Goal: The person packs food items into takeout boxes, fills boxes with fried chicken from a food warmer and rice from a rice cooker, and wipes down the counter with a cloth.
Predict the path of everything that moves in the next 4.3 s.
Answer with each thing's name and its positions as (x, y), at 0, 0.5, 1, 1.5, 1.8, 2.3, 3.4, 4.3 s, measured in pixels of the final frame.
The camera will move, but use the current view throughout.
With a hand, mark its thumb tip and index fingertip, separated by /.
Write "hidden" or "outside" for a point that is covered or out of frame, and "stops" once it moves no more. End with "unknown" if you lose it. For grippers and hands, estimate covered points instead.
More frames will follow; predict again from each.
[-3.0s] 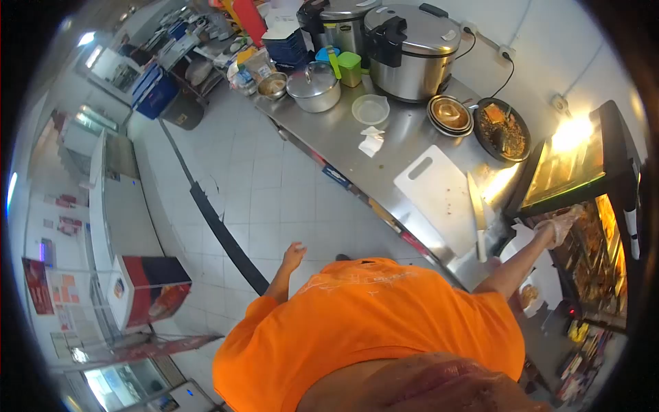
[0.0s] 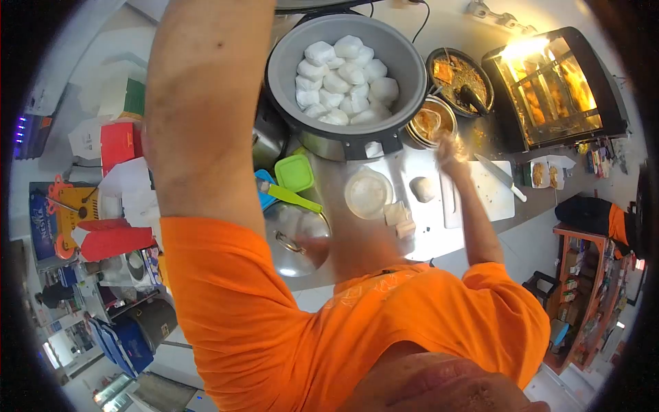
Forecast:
wrapped rice ball: (422, 188) (422, 188) (422, 188) (430, 192) (426, 186) (542, 178) (543, 181) (559, 194)
wrapped rice ball: hidden hidden (471, 156) (502, 284) (530, 278) (552, 174) (545, 175) (570, 196)
white takeout box with chicken: (539, 173) (539, 173) (539, 173) (539, 173) (539, 173) (539, 173) (539, 173) (551, 196)
white takeout box with chicken: (556, 173) (556, 173) (556, 173) (556, 173) (556, 173) (556, 173) (556, 173) (571, 199)

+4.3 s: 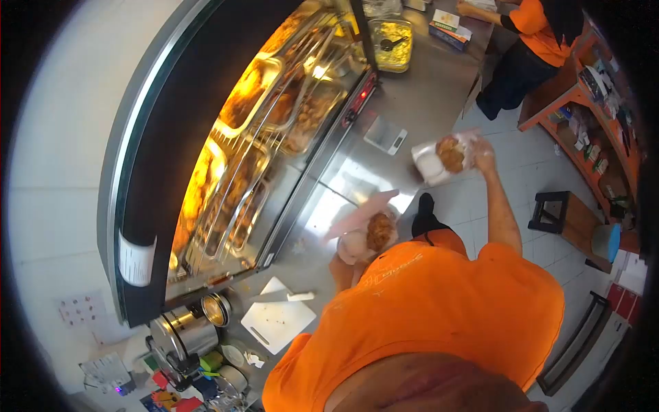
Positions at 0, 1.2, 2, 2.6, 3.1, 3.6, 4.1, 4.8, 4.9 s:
white cutting board: (278, 317) (278, 317) (286, 307) (299, 327) (207, 313) (198, 302) (184, 309) (191, 270) (174, 282)
white-handled knife: (280, 297) (280, 297) (274, 299) (293, 276) (229, 293) (214, 264) (203, 237) (199, 249) (199, 265)
white takeout box with chicken: (368, 235) (426, 87) stops
white takeout box with chicken: (445, 158) (443, 51) stops
left hand: (353, 250)/(348, 251) (358, 208)/(355, 207) (264, 346)/(261, 348) (288, 370)/(295, 368) (207, 351)/(215, 344) (189, 332)/(196, 326) (173, 337)/(179, 333) (162, 275)/(170, 269) (176, 296)/(176, 289)
right hand: (468, 154)/(469, 140) (380, 146)/(375, 119) (291, 316)/(286, 304) (320, 292)/(314, 288) (231, 314)/(224, 311) (208, 297)/(213, 288) (210, 266)/(217, 260) (230, 276)/(234, 265) (231, 293)/(232, 283)

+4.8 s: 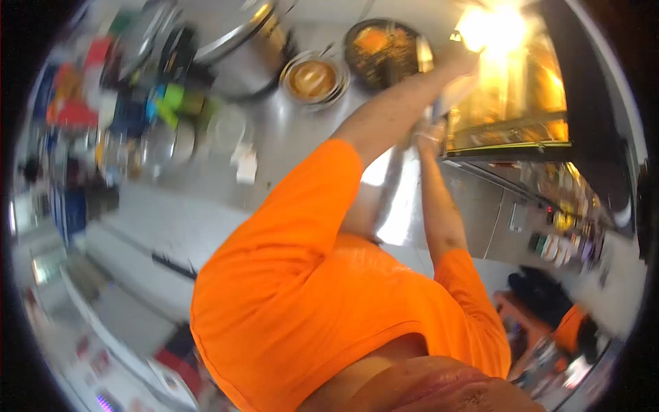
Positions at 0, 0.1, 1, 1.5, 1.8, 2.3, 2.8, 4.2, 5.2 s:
white cutting board: (460, 82) (450, 57) (404, 78) stops
white-handled knife: (424, 58) (421, 66) (421, 94) stops
white wiping cloth: (245, 163) (245, 163) (240, 158) (289, 174) (331, 140) (362, 115) (375, 124) (266, 190) (316, 147)
clear round plastic container: (226, 128) (226, 128) (226, 128) (226, 128) (231, 124) (209, 119) stops
left hand: (485, 53)/(461, 48) (471, 82)/(450, 63) (245, 251)/(241, 248) (210, 178)/(212, 177) (221, 142)/(223, 143) (217, 157)/(217, 159) (239, 180)/(239, 180) (219, 211)/(223, 211) (208, 219)/(211, 219)
right hand: (422, 118)/(433, 120) (419, 133)/(430, 131) (245, 170)/(239, 162) (287, 186)/(293, 178) (339, 138)/(346, 133) (361, 119)/(358, 117) (382, 130)/(382, 121) (274, 202)/(269, 190) (312, 160)/(311, 149)

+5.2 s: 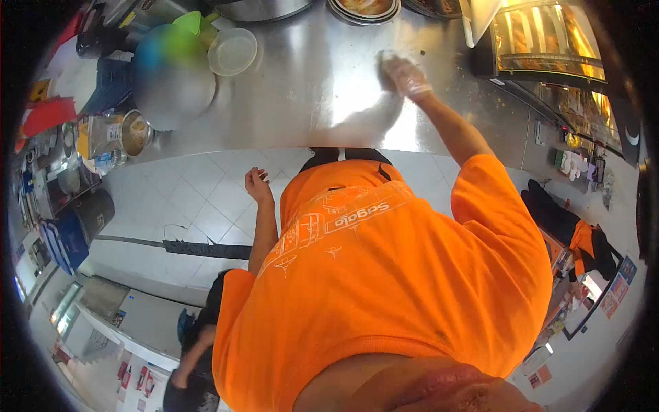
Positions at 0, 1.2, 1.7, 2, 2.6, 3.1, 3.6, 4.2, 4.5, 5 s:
white wiping cloth: (388, 62) (315, 122) (338, 34) (295, 96) (362, 78) (434, 42) (435, 55) stops
left hand: (254, 168)/(257, 167) (266, 175)/(269, 174) (266, 199)/(267, 197) (279, 188)/(278, 189) (339, 50)/(341, 55) (365, 25)/(354, 35) (415, 91)/(411, 90) (464, 229)/(467, 222) (359, 199)/(354, 196) (293, 220)/(291, 222)
right hand: (386, 76)/(382, 65) (327, 126)/(314, 120) (342, 36)/(338, 28) (308, 91)/(303, 83) (375, 80)/(372, 73) (437, 60)/(436, 46) (436, 43)/(431, 31) (401, 126)/(403, 115) (365, 140)/(363, 129) (422, 238)/(423, 231)

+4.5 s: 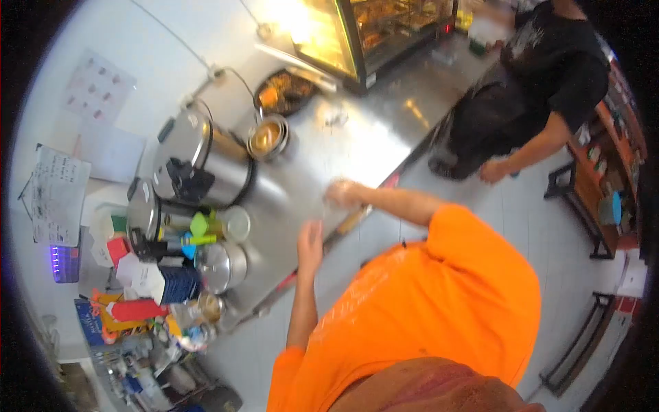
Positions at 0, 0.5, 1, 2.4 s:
left hand: (322, 229)/(323, 232) (351, 300)/(354, 304) (392, 286)/(380, 282) (211, 366)/(206, 365)
right hand: (336, 205)/(329, 200) (455, 220)/(452, 217) (386, 232)/(373, 219) (168, 330)/(169, 327)

